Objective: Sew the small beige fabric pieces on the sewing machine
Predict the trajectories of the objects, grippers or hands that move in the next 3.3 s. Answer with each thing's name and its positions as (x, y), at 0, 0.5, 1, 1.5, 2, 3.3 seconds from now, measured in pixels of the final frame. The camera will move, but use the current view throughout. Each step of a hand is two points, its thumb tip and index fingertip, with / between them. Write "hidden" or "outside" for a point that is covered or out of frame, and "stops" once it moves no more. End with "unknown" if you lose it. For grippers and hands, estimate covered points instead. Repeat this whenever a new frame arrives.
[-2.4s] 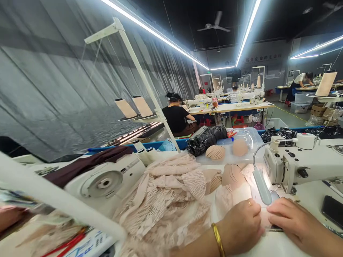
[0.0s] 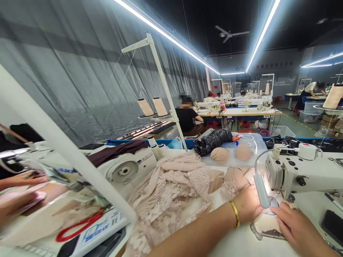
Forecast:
small beige lace fabric piece: (266, 220) (260, 224) (261, 229) stops
metal scissors: (324, 245) (324, 245) (298, 241) (276, 236) (277, 236) (273, 235)
left hand: (265, 209)/(261, 208) (259, 230)/(254, 232) (260, 239)/(264, 237) (261, 243)/(263, 237) (261, 241)/(264, 235) (261, 244)/(264, 235)
right hand: (279, 217)/(270, 211) (313, 236)/(308, 231) unknown

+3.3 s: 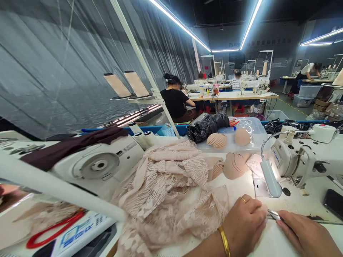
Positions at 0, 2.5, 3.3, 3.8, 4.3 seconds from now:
small beige lace fabric piece: (266, 213) outside (273, 226) (272, 211) (273, 208)
metal scissors: (275, 216) (331, 241) hidden hidden hidden
left hand: (264, 226)/(268, 217) (260, 248)/(265, 240) unknown

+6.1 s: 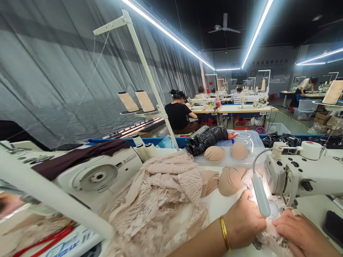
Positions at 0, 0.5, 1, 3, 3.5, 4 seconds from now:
small beige lace fabric piece: (270, 228) (274, 223) stops
left hand: (257, 224)/(256, 230) (263, 215)/(265, 214) (262, 232)/(260, 228) (262, 219)/(264, 220) unknown
right hand: (289, 234)/(275, 233) (286, 220)/(274, 212) (289, 221)/(278, 210) (286, 221)/(274, 207) (287, 215)/(280, 211) (288, 216)/(279, 206)

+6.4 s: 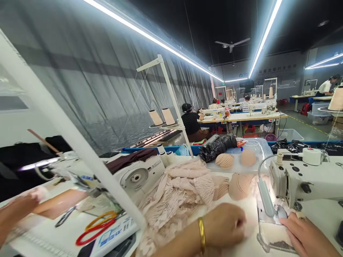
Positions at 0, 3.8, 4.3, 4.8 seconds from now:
small beige lace fabric piece: (274, 232) outside (254, 246) outside
left hand: (240, 230)/(235, 231) outside (181, 212)/(187, 195) (269, 256)/outside

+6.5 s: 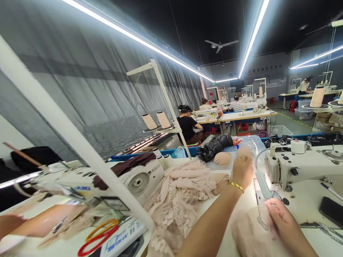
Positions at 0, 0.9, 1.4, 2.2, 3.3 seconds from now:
small beige lace fabric piece: (255, 230) (260, 245) (257, 237) (260, 206) (266, 208)
left hand: (253, 166)/(251, 165) (256, 254)/(256, 219) (248, 249)/(241, 236) (264, 218)/(262, 223) (269, 215)/(266, 211)
right hand: (268, 202)/(263, 211) (272, 253)/(263, 229) unknown

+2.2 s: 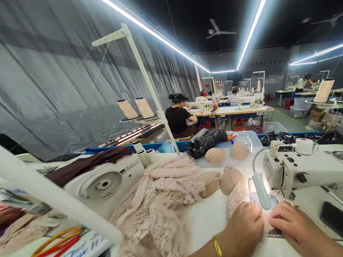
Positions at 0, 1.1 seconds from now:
left hand: (260, 225)/(257, 231) (265, 222)/(261, 217)
right hand: (280, 223)/(269, 226) (283, 221)/(269, 218)

